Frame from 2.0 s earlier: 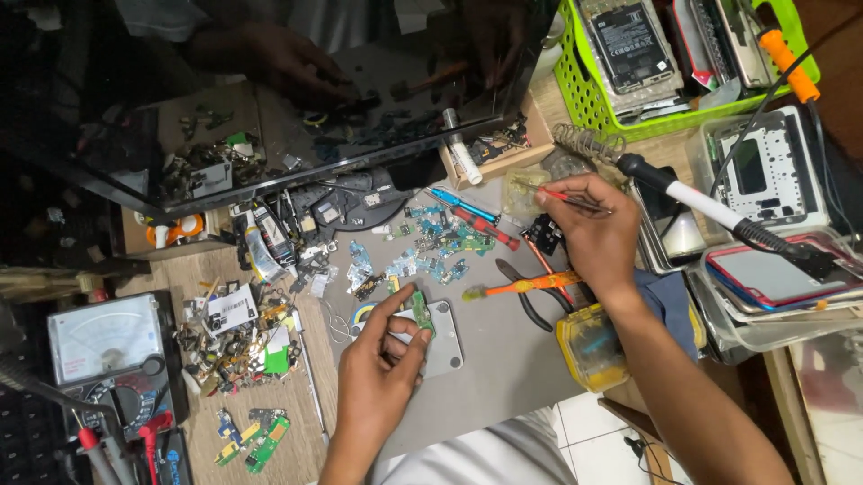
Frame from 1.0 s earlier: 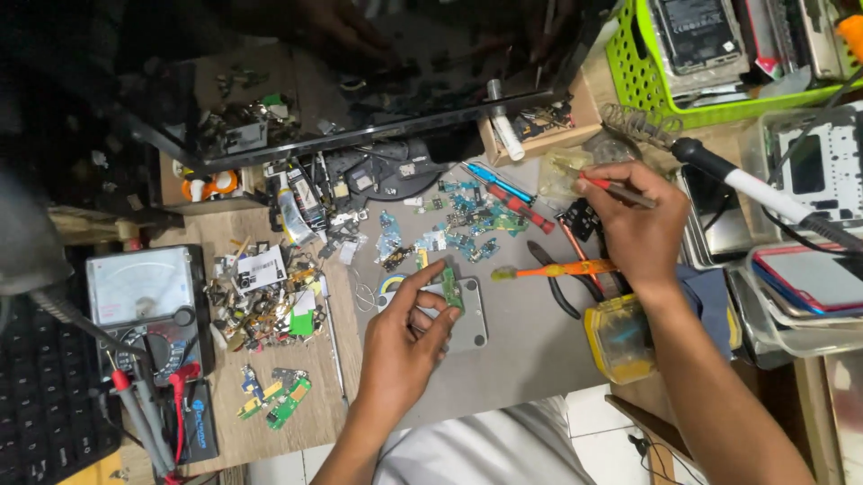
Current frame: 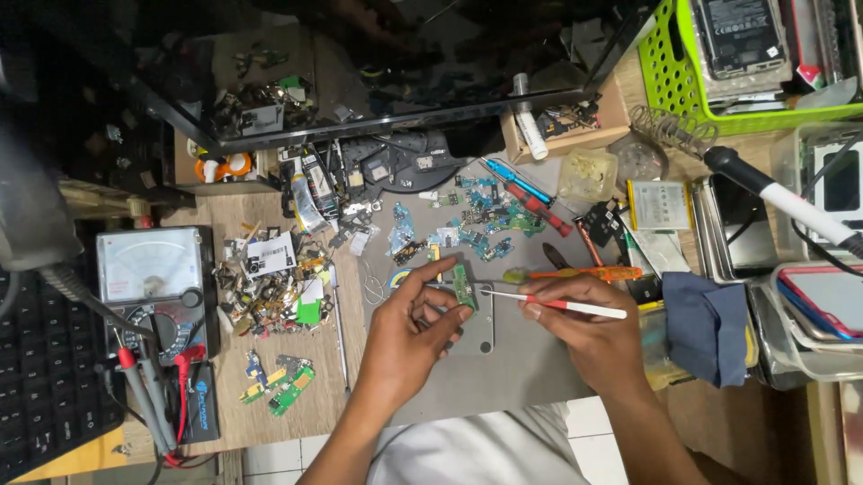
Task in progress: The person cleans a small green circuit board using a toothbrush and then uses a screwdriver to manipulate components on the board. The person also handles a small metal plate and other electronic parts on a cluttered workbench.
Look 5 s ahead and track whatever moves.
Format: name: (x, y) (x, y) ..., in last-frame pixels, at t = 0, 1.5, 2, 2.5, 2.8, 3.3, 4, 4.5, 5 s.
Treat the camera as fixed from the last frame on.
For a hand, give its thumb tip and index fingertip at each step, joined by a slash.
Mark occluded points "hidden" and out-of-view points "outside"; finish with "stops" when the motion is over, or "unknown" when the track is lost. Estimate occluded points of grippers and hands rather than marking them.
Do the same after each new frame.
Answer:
thin red and silver blade tool: (553, 304) (539, 305) (538, 308) (537, 308) (537, 312) (541, 310) (541, 314) (541, 301) (535, 302)
left hand: (468, 311)/(457, 262) (465, 316)/(460, 270) (465, 320)/(463, 271) (462, 325)/(465, 273) (460, 326)/(465, 274) (461, 327)/(465, 275) (462, 328)/(464, 275) (462, 315)/(461, 270) (462, 316)/(461, 270)
right hand: (526, 309)/(541, 302) (521, 316)/(532, 309) (522, 320)/(535, 313) (524, 323)/(537, 319) (523, 326)/(537, 325) (525, 325)/(542, 323) (530, 327)/(540, 331) (526, 308)/(534, 297) (517, 309)/(526, 300)

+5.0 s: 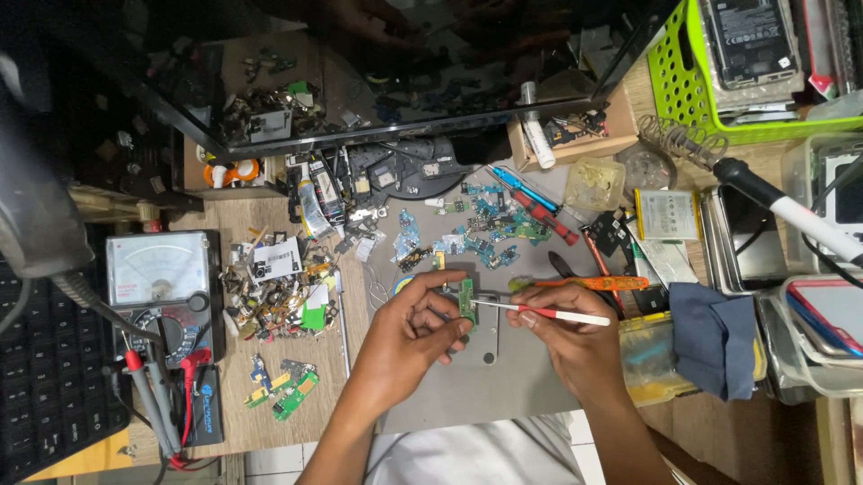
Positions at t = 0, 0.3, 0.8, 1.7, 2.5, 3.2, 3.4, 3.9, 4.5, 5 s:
right hand: (523, 317)/(533, 309) (523, 321)/(534, 313) (527, 325)/(537, 323) (530, 327)/(537, 338) (525, 326)/(535, 329) (530, 326)/(539, 322) (531, 328)/(538, 324) (528, 321)/(536, 310) stops

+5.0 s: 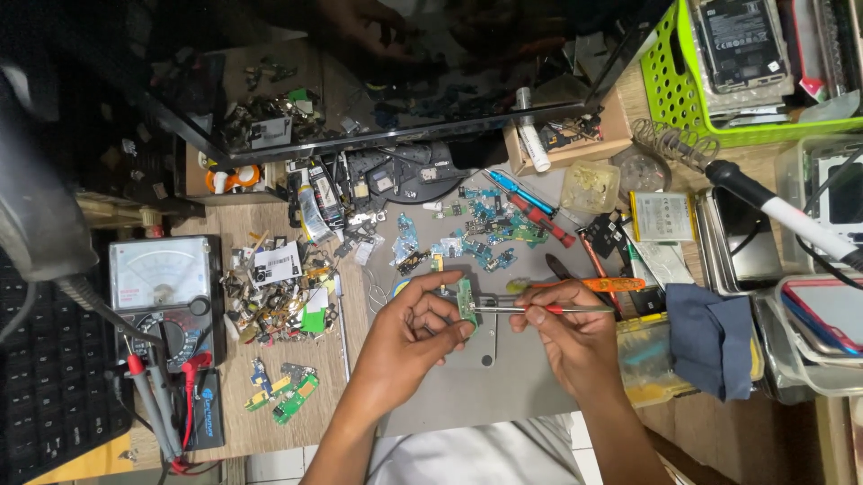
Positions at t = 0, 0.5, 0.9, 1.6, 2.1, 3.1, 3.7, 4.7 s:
small green circuit board: (465, 300) (467, 304) (465, 303) (467, 302) (462, 307) (468, 300) (469, 299) (462, 341)
thin red and silver blade tool: (546, 309) (550, 311) (548, 311) (545, 336) (545, 331) (641, 272) (628, 233) (580, 233)
black-handled cutting pliers: (565, 272) (565, 272) (565, 272) (565, 272) (565, 272) (565, 272) (565, 272) (578, 302)
left hand: (470, 329)/(461, 280) (472, 329)/(463, 282) (469, 332)/(461, 281) (467, 331)/(463, 279) (456, 336)/(459, 284) (467, 325)/(463, 273) (469, 326)/(464, 276) (448, 337)/(463, 323)
right hand: (532, 314)/(536, 308) (537, 311)/(539, 307) (542, 315)/(547, 305) (519, 342)/(539, 334) (525, 339)/(541, 330) (616, 274)/(615, 268) (611, 223)/(608, 195) (573, 324)/(589, 307)

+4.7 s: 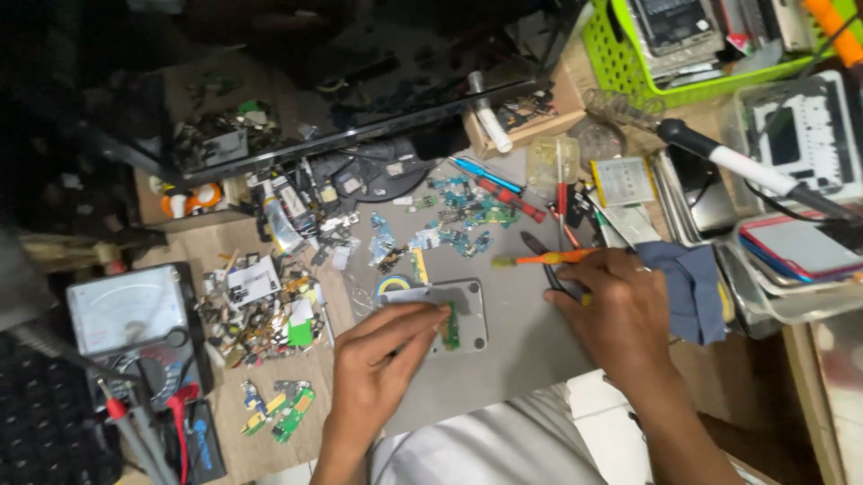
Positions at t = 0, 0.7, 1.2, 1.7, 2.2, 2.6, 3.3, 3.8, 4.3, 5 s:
small green circuit board: (449, 327) (447, 309) (440, 299) (448, 295) stops
black-handled cutting pliers: (554, 273) (546, 293) (544, 298) (534, 331) (513, 326) (498, 333) stops
left hand: (434, 326)/(447, 310) (444, 332)/(442, 298) (433, 328)/(439, 290) (442, 322)/(447, 288) stops
right hand: (553, 296)/(566, 277) (552, 326)/(564, 313) (554, 317)/(559, 304) (529, 349)/(512, 336) (508, 340)/(489, 322) (495, 344)/(472, 319) (496, 347)/(472, 317) (497, 348)/(470, 319) (497, 349)/(472, 322) (490, 348)/(461, 327)

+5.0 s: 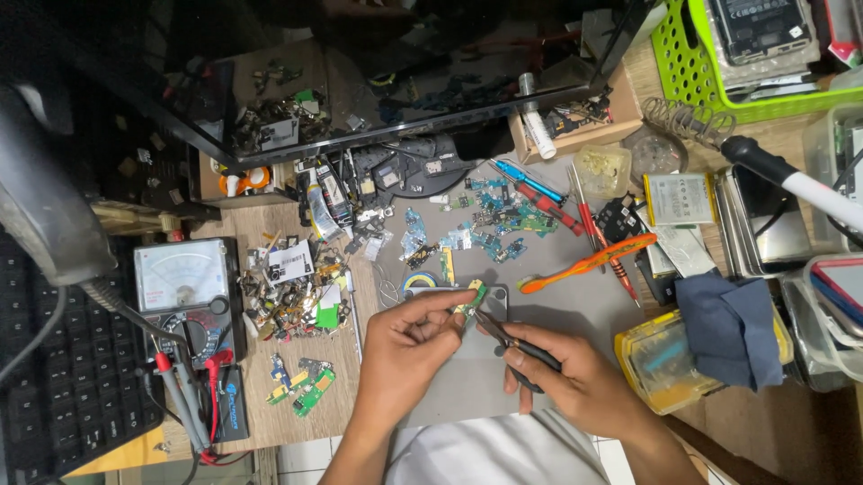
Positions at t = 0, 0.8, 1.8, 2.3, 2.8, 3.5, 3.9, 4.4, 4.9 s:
small green circuit board: (472, 298) (473, 305) (477, 305) (483, 304) (488, 304) (481, 303) (481, 307) (491, 310) (492, 308)
left hand: (459, 324)/(474, 296) (465, 331)/(481, 302) (465, 334)/(483, 301) (470, 333)/(486, 303) (472, 332)/(490, 305) (468, 328)/(486, 303) (470, 332)/(489, 307) (473, 336)/(493, 309) (474, 334)/(495, 311)
right hand: (509, 356)/(483, 331) (510, 356)/(496, 330) (505, 343)/(505, 341) (515, 338)/(504, 357) (514, 336)/(508, 364) (515, 349)/(498, 340) (512, 349)/(505, 345) (518, 342)/(503, 361) (521, 347)/(502, 358)

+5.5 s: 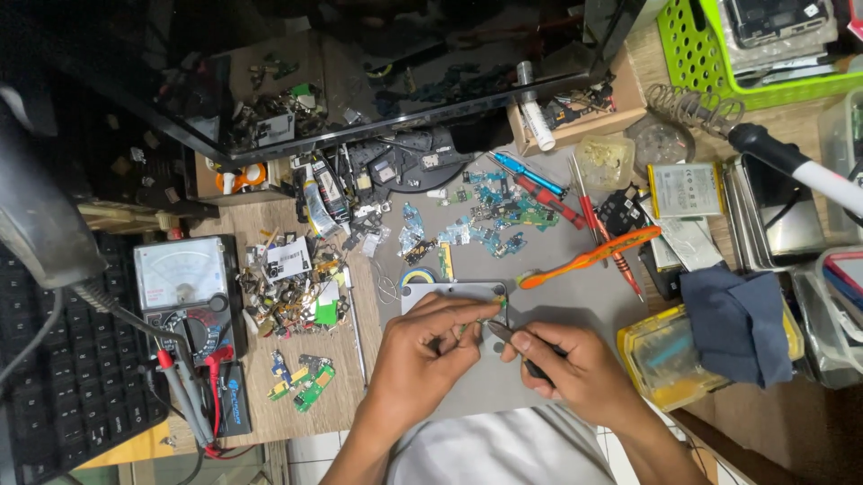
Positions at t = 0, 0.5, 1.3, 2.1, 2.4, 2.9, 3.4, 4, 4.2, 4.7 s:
small green circuit board: (494, 307) (494, 306) (485, 296) (479, 287) (481, 286) (482, 289) stops
black-handled cutting pliers: (527, 345) (525, 345) (530, 337) (523, 328) (524, 328) (522, 330) (524, 330) (524, 328) (524, 331) (528, 322)
left hand: (474, 332)/(496, 306) (475, 334)/(496, 302) (476, 320)/(486, 291) (473, 313)/(482, 284) (473, 315)/(482, 283) (478, 316)/(482, 283) (480, 321)/(484, 289) stops
right hand: (521, 337)/(508, 363) (522, 331)/(508, 362) (523, 341)/(498, 327) (511, 338)/(508, 299) (512, 337)/(509, 300) (511, 331)/(512, 308) (512, 329)/(519, 306) (511, 324)/(516, 303) (512, 325)/(516, 304) (514, 317)/(519, 296)

